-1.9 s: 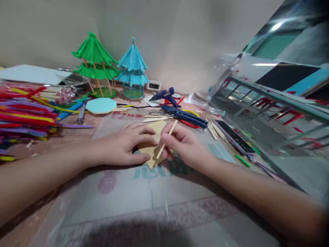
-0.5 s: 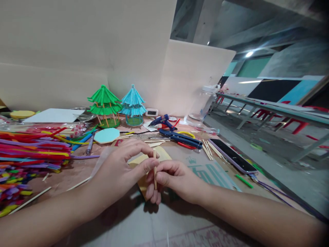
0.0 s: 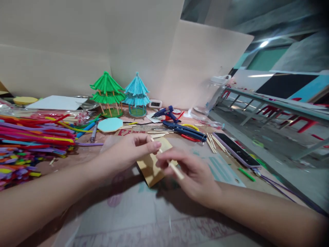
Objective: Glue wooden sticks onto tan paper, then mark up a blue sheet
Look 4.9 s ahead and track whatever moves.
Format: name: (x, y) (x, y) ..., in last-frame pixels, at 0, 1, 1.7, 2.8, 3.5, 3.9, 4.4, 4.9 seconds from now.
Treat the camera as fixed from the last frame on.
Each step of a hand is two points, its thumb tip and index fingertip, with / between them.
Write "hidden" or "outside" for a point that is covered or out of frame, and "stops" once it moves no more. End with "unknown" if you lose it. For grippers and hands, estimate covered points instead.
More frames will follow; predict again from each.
tan paper square: (154, 161) (161, 154) (159, 156) (159, 155) (161, 155) (158, 155) (157, 154) (162, 150)
short wooden stick: (172, 165) (159, 165) (162, 162) (159, 163) (158, 173) (158, 161) (167, 148) (160, 167)
left hand: (162, 141)/(153, 154) (154, 168)/(158, 157) (153, 169)/(158, 158) (153, 168)/(157, 157) (153, 170)/(158, 157) (153, 169)/(157, 158) (161, 150)/(163, 148) (166, 153)/(160, 156)
right hand: (164, 169)/(159, 161) (153, 166)/(157, 175) (153, 164)/(158, 172) (152, 166)/(155, 173) (150, 170)/(155, 179) (151, 163)/(155, 172) (168, 145)/(170, 151) (159, 167)/(154, 172)

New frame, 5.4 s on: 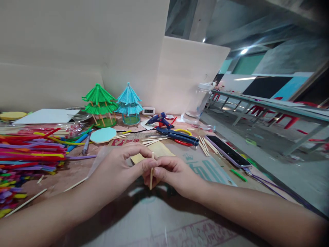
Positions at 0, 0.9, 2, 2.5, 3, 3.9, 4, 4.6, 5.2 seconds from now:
tan paper square: (153, 159) (155, 161) (153, 165) (152, 165) (149, 165) (151, 165) (151, 165) (153, 165) (154, 164)
short wooden stick: hidden hidden (158, 157) (157, 160) (158, 154) (156, 157) (158, 156) (161, 154) (154, 169)
left hand: (154, 157)/(152, 162) (139, 142)/(140, 144) (149, 171)/(152, 176) (152, 171)/(152, 176) (146, 165)/(148, 165) (146, 166)/(148, 169) (145, 165)/(148, 167) (146, 166)/(149, 167) (147, 173)/(145, 172)
right hand: (150, 170)/(147, 174) (149, 170)/(146, 177) (157, 149)/(155, 156) (155, 151)/(154, 159) (155, 156)/(153, 156) (155, 156)/(154, 158) (155, 155)/(155, 157) (158, 149)/(157, 158) (148, 172)/(149, 178)

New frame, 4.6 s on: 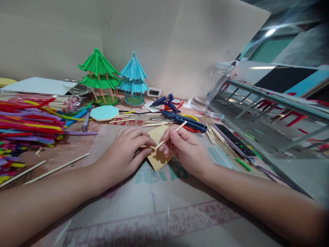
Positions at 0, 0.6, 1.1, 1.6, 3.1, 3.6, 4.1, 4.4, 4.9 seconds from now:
short wooden stick: (170, 136) (160, 151) (161, 147) (159, 147) (158, 149) (157, 151) (157, 154) (157, 152) (165, 134)
left hand: (151, 148)/(154, 149) (151, 155)/(149, 153) (152, 155)/(149, 152) (151, 156)/(148, 153) (151, 155)/(148, 152) (150, 156)/(148, 152) (152, 156)/(148, 153) (152, 155)/(148, 152) (152, 155)/(150, 147)
right hand: (168, 130)/(165, 140) (154, 153)/(154, 160) (158, 150)/(157, 157) (155, 152)/(154, 158) (153, 152)/(154, 158) (152, 153)/(151, 157) (153, 154)/(153, 161) (155, 153)/(154, 160) (161, 132)/(164, 134)

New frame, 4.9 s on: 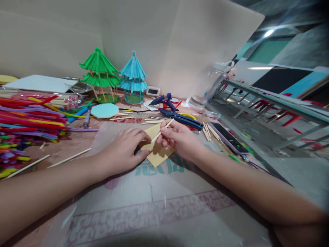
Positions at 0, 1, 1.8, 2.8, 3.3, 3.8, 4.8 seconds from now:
short wooden stick: (162, 130) (160, 136) (162, 137) (162, 138) (162, 138) (162, 138) (161, 141)
left hand: (151, 150)/(149, 143) (151, 145)/(153, 147) (150, 147)/(152, 154) (150, 148)/(152, 153) (151, 148)/(153, 154) (151, 148)/(152, 153) (150, 147)/(151, 153)

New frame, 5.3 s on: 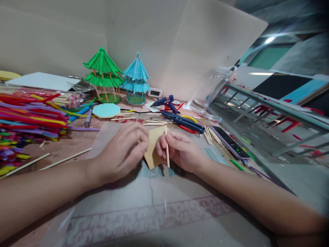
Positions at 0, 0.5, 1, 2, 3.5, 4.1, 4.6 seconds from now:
short wooden stick: (167, 145) (164, 141) (163, 141) (162, 144) (156, 143) (153, 153) (154, 148)
left hand: (147, 146)/(147, 155) (158, 153)/(156, 157) (157, 153)/(157, 157) (154, 151)/(158, 157) (149, 150)/(148, 150) stops
right hand: (165, 134)/(165, 148) (165, 133)/(164, 136) (164, 132)/(163, 138) (164, 137)/(161, 141) (153, 150)/(152, 154) (151, 152)/(150, 156) (151, 152)/(150, 156)

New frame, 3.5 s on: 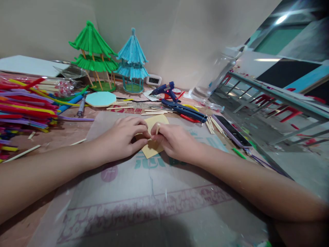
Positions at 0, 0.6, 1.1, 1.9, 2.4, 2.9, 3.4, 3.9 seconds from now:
short wooden stick: (156, 133) (153, 143) (154, 138) (155, 139) (153, 138) (155, 143) (165, 124) (166, 138)
left hand: (149, 140)/(147, 141) (148, 140)/(147, 141) (148, 141)/(148, 141) (149, 141)/(148, 141) (150, 141)/(147, 142) (149, 141)/(150, 142) (152, 139)/(152, 139) (162, 145)/(157, 145)
right hand: (153, 140)/(152, 144) (150, 142)/(150, 147) (151, 143)/(150, 147) (150, 143)/(149, 147) (151, 142)/(151, 146) (151, 145)/(150, 148) (162, 122)/(163, 127) (169, 137)/(162, 139)

